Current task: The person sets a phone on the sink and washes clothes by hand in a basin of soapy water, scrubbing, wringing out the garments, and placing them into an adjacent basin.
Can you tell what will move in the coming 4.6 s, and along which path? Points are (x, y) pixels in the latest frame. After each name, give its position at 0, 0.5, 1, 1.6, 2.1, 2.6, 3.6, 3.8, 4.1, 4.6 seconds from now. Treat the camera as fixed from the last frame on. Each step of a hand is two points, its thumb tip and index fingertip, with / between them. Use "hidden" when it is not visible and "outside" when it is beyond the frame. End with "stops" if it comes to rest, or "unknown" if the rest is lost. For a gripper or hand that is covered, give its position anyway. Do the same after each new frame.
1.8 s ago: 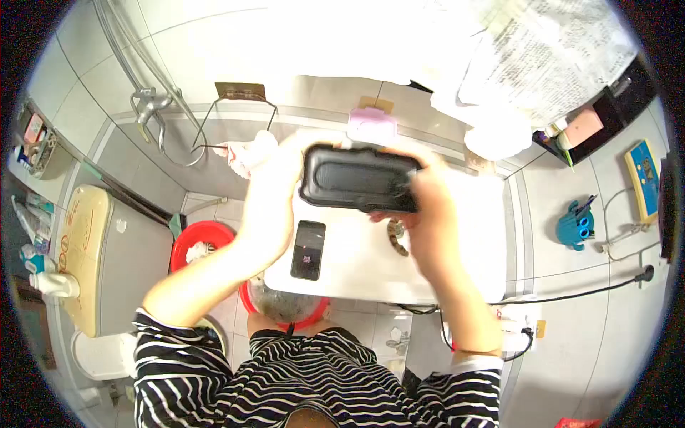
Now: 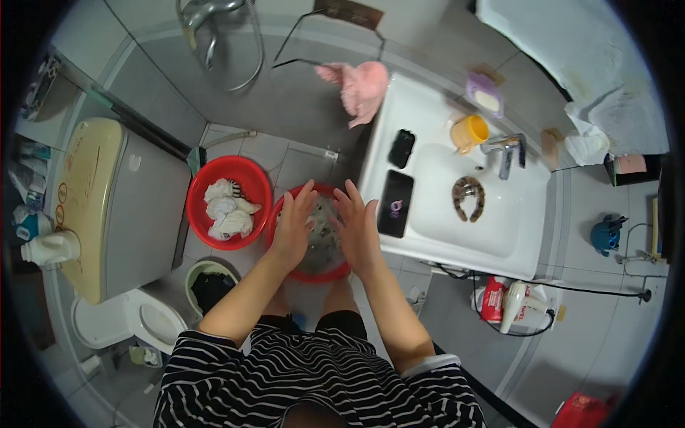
white garment with black hearts: hidden (291, 217) (291, 217) (291, 217) (291, 217) (291, 217) (312, 229) (304, 228) (308, 232) (317, 230)
left hand: (284, 194)/(308, 185) (267, 224)/(286, 225) (286, 241)/(296, 244) (289, 239)/(294, 236) (274, 255)/(282, 251) (288, 237)/(285, 228) (309, 239)/(309, 232) (308, 240)/(307, 234) (296, 231)/(295, 223) (311, 240)/(306, 231)
right hand: (373, 198)/(345, 184) (301, 230)/(293, 228) (304, 240)/(299, 244) (303, 238)/(298, 236) (293, 263)/(294, 254) (310, 256)/(313, 249) (313, 224)/(305, 223) (312, 233)/(308, 231) (320, 241)/(328, 235) (318, 241)/(325, 235)

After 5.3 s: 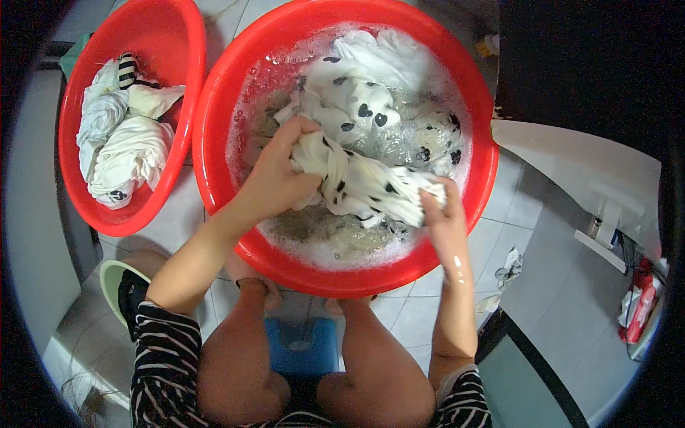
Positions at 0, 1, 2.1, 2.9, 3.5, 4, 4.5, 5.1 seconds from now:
white garment with black hearts: (366, 184) (366, 160) (361, 130) (358, 166) (371, 167) (379, 173) (364, 162) (348, 142)
left hand: (314, 174)/(321, 131) (389, 213)/(382, 188) (324, 136)/(322, 114) (342, 170)/(351, 145) (385, 201)/(387, 179) (395, 221)/(388, 207) (335, 153)/(339, 128) (336, 162)/(329, 152)
right hand: (417, 198)/(420, 178) (377, 155)/(360, 141) (371, 157)/(379, 136) (355, 176)/(365, 153) (385, 152)/(366, 145) (388, 170)/(371, 173) (357, 180)/(367, 151) (367, 162)/(361, 157)

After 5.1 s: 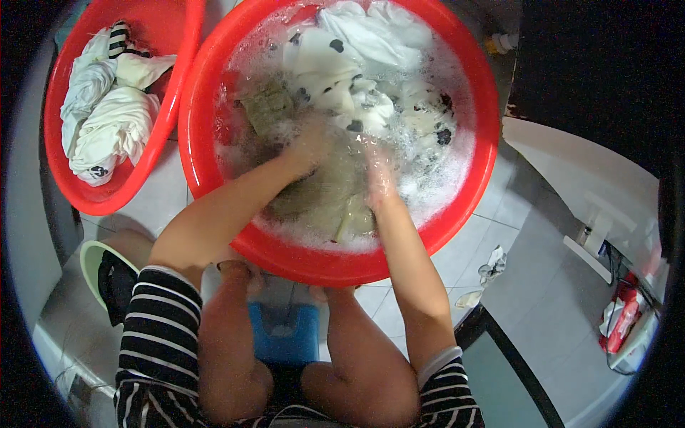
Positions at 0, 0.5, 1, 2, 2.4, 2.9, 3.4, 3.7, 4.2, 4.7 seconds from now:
white garment with black hearts: (351, 126) (365, 175) (383, 169) (408, 203) (368, 165) (344, 147) (352, 190) (384, 180) (371, 167) (387, 178)
left hand: (336, 145)/(329, 134) (387, 150)/(375, 147) (354, 158)/(368, 126) (343, 176)/(350, 160) (357, 173)/(368, 143) (340, 144)/(343, 132) (380, 165)/(380, 163) (376, 144)/(367, 132) (345, 156)/(351, 135) (391, 198)/(392, 166)
right hand: (369, 149)/(363, 143) (389, 151)/(373, 150) (395, 165)/(412, 143) (442, 218)/(444, 201) (376, 185)/(386, 162) (363, 146)/(374, 137) (382, 161)/(361, 154) (427, 160)/(413, 164) (383, 167)/(391, 143) (401, 140)/(378, 137)

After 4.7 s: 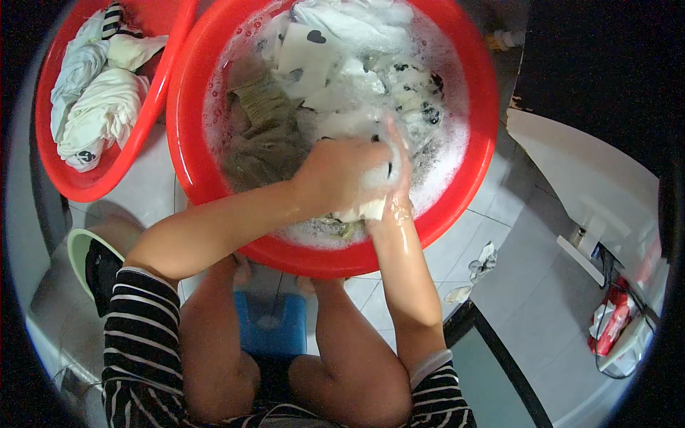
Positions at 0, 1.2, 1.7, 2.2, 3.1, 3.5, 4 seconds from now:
white garment with black hearts: (369, 166) (366, 136) (364, 147) (357, 122) (354, 132) (345, 127) (392, 164)
left hand: (374, 186)/(375, 153) (330, 147)/(336, 114) (329, 123)/(336, 79) (334, 148)/(329, 127) (319, 168)/(339, 122) (322, 122)/(324, 104) (323, 142)/(318, 112)
right hand: (385, 126)/(360, 124) (398, 159)/(393, 145) (422, 165)/(434, 151) (356, 153)/(367, 142) (345, 168)/(375, 134) (344, 148)/(347, 123) (455, 221)/(455, 204)

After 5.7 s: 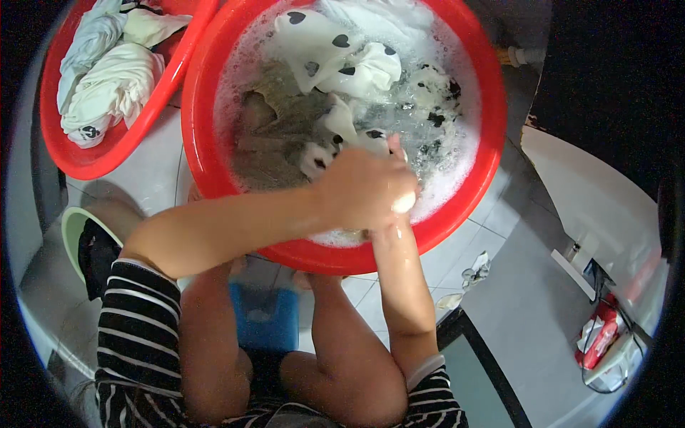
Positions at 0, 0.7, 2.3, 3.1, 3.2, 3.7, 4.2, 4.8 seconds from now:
white garment with black hearts: (359, 148) (360, 144) (345, 124) (398, 184) (361, 157) (356, 123) (360, 138) (355, 125)
left hand: (385, 172)/(384, 165) (340, 134)/(348, 114) (328, 115)/(334, 86) (330, 150)/(340, 135) (319, 131)/(331, 107) (333, 128)/(335, 116) (378, 178)/(376, 164) (318, 148)/(328, 111)
right hand: (386, 146)/(365, 134) (352, 149)/(361, 138) (340, 142)/(358, 121) (483, 213)/(483, 180) (428, 183)/(439, 157) (348, 145)/(356, 135) (387, 143)/(362, 134) (344, 148)/(367, 122)

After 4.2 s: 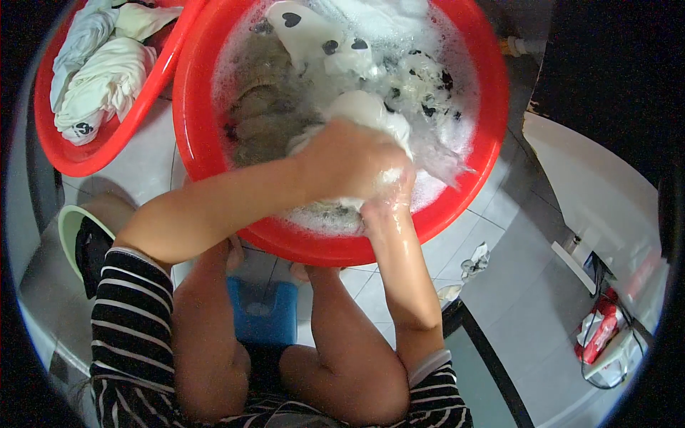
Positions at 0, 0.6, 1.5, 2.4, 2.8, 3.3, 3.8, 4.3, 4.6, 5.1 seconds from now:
white garment with black hearts: (366, 128) (361, 116) (383, 158) (367, 147) (405, 240) (365, 193) (350, 191) (339, 226) (296, 182) (34, 113)
left hand: (384, 170)/(383, 155) (323, 139)/(334, 101) (327, 158)/(339, 127) (361, 174)/(362, 153) (380, 303)/(402, 270) (363, 220)/(374, 180) (343, 166)/(354, 166) (347, 178)/(364, 187) (285, 154)/(308, 162) (19, 182)/(24, 164)
right hand: (394, 134)/(369, 125) (350, 140)/(373, 114) (414, 185)/(432, 161) (400, 159)/(386, 147) (409, 219)/(382, 197) (413, 194)/(361, 181) (369, 189)/(377, 186) (347, 239)/(353, 232) (314, 181)/(315, 160) (49, 100)/(83, 56)

